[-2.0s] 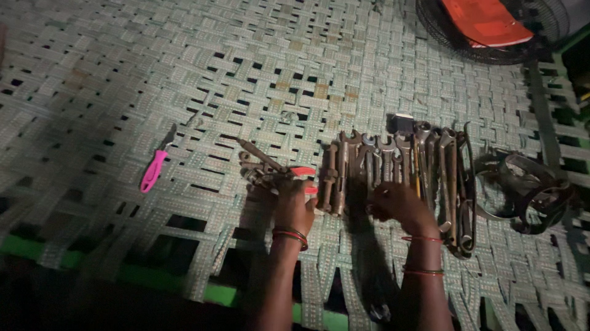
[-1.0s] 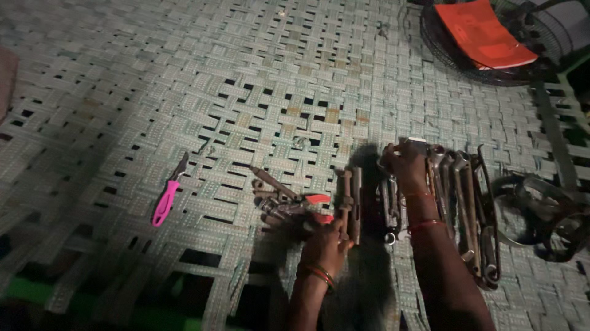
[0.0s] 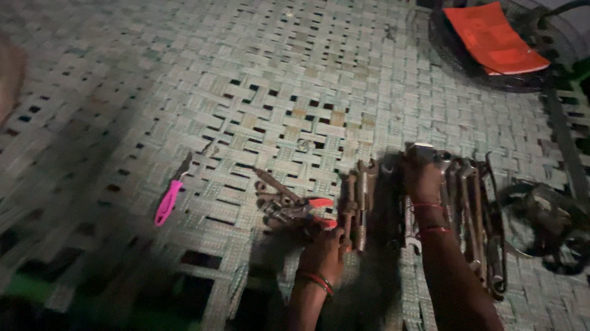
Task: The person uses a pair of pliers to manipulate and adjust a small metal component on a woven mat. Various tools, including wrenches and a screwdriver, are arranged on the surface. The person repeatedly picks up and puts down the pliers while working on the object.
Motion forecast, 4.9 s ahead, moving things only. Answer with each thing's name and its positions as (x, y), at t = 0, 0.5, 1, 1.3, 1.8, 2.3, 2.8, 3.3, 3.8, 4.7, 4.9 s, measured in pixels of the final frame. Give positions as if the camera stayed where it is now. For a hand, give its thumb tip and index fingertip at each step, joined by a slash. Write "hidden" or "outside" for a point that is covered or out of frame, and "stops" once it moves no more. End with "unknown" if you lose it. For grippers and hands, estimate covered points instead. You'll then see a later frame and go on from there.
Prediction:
red-handled pliers: (311, 211) (311, 211) (300, 214) (305, 209) (304, 210) (300, 206) (296, 208) (306, 206) (310, 207) (341, 213) (342, 214)
left hand: (348, 248)/(343, 234) (270, 213)/(266, 203) (277, 213)/(274, 202) (285, 216)/(277, 203) (303, 216)/(296, 203) (300, 212)/(298, 204) (298, 211)/(296, 205) (300, 212)/(302, 205) (305, 212)/(303, 211) (333, 221)/(337, 214) (335, 223)/(340, 215)
right hand: (400, 159)/(408, 157) (330, 200)/(331, 194) (314, 230)/(310, 200) (319, 231)/(318, 198) (309, 242)/(313, 199) (304, 239)/(313, 200) (299, 245)/(308, 202) (312, 237)/(319, 197) (316, 235)/(323, 197) (335, 247)/(356, 211) (338, 249)/(359, 213)

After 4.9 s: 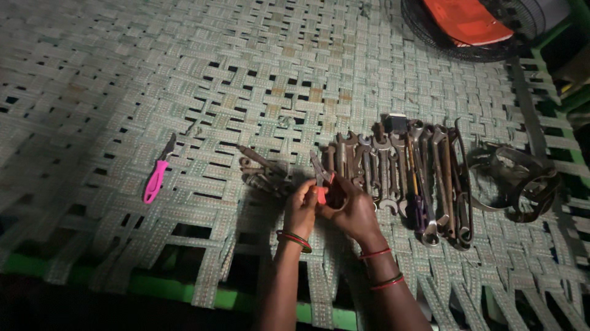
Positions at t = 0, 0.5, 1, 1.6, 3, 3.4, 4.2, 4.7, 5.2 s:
red-handled pliers: (323, 181) (320, 182) (359, 166) (322, 175) (319, 189) (328, 194) (323, 193) stops
left hand: (316, 188)/(320, 182) (314, 186)/(319, 179) (302, 183)/(303, 175) (312, 187)/(317, 182) (289, 184)/(329, 186) (296, 186)/(338, 198) (295, 187)/(331, 198) (298, 187)/(325, 199) (297, 187)/(321, 193)
right hand: (318, 207)/(336, 175) (320, 207)/(332, 173) (348, 182)/(369, 159) (331, 190)/(332, 172) (332, 192)/(334, 200) (348, 177)/(335, 178) (332, 182)/(328, 193) (333, 183)/(328, 193) (328, 182)/(325, 197)

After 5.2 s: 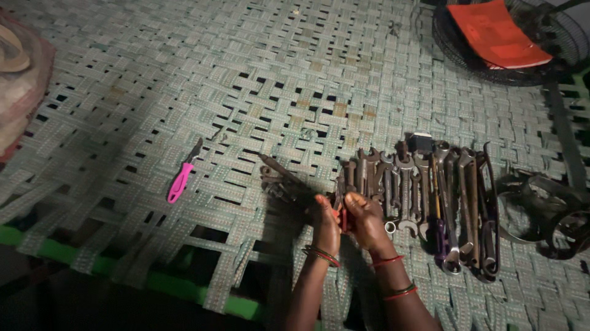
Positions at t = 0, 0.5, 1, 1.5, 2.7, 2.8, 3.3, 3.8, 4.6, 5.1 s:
red-handled pliers: (340, 207) (341, 200) (343, 196) (348, 197) (343, 201) (344, 201) (342, 202) (333, 202) (328, 198) (330, 198)
left hand: (317, 199)/(341, 206) (329, 197)/(327, 193) (340, 202)/(337, 196) (348, 203)/(344, 199) (340, 196)/(341, 191) (340, 196)/(342, 190) (341, 197)/(340, 190) (328, 194)/(328, 186) (322, 192)/(325, 189) (319, 190)/(325, 192)
right hand: (349, 196)/(345, 210) (351, 191)/(340, 187) (360, 187)/(343, 191) (363, 185)/(350, 193) (351, 193)/(344, 200) (350, 192)/(343, 200) (347, 192)/(340, 201) (344, 193)/(344, 211) (331, 204)/(328, 214) (326, 210)/(325, 222)

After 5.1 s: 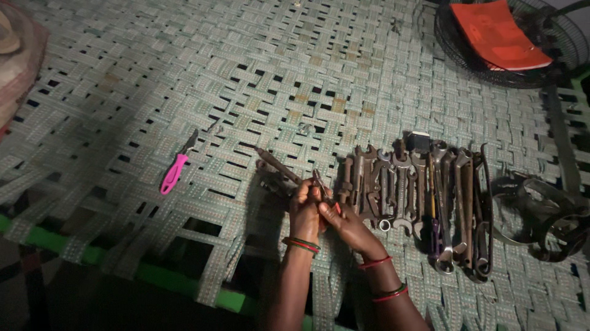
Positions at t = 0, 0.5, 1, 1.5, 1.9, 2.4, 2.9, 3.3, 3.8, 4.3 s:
left hand: (316, 186)/(322, 188) (322, 188)/(328, 187) (322, 189)/(329, 192) (326, 190)/(333, 194) (323, 190)/(330, 197) (318, 190)/(326, 187) (319, 188)/(323, 187) (324, 191)/(330, 191) (322, 191)/(322, 194) (320, 190)/(318, 199)
right hand: (322, 206)/(321, 218) (321, 208)/(315, 212) (324, 212)/(315, 208) (330, 205)/(323, 210) (326, 207)/(323, 219) (321, 208)/(319, 208) (320, 204)/(336, 191) (332, 209)/(355, 184) (333, 206)/(350, 184) (333, 205)/(347, 186)

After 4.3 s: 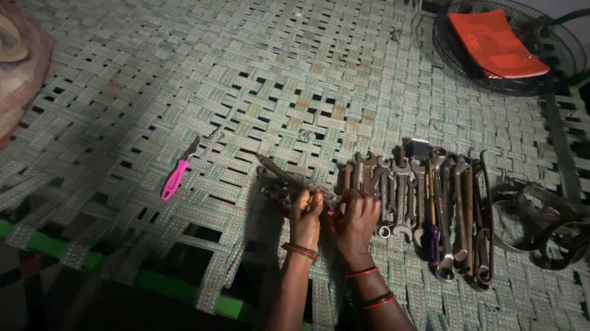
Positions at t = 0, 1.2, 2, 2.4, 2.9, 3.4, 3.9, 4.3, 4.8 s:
left hand: (321, 194)/(318, 203) (321, 192)/(323, 196) (322, 192)/(324, 192) (323, 190)/(320, 196) (322, 191)/(321, 200) (326, 192)/(331, 192) stops
right hand: (333, 209)/(347, 190) (328, 212)/(343, 190) (331, 212)/(346, 190) (333, 212)/(349, 187) (333, 213)/(349, 191) (334, 213)/(338, 187) (333, 211)/(327, 212) (336, 210)/(329, 214) (332, 211)/(328, 220)

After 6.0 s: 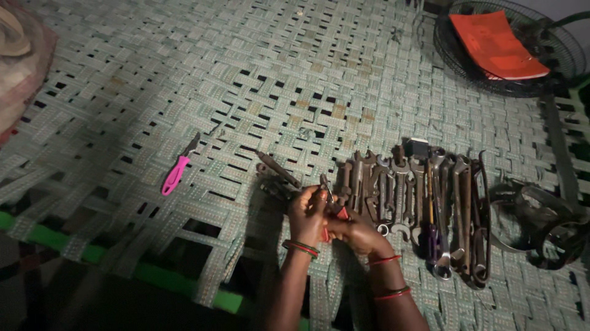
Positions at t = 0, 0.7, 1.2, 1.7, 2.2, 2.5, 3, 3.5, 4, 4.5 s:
right hand: (327, 223)/(326, 225) (328, 221)/(324, 225) (333, 224)/(327, 226) (334, 226)/(330, 228) (329, 225)/(329, 230) (331, 224)/(329, 230) (333, 222)/(326, 219) (335, 226)/(328, 215) (330, 228)/(323, 217) (331, 219)/(324, 209)

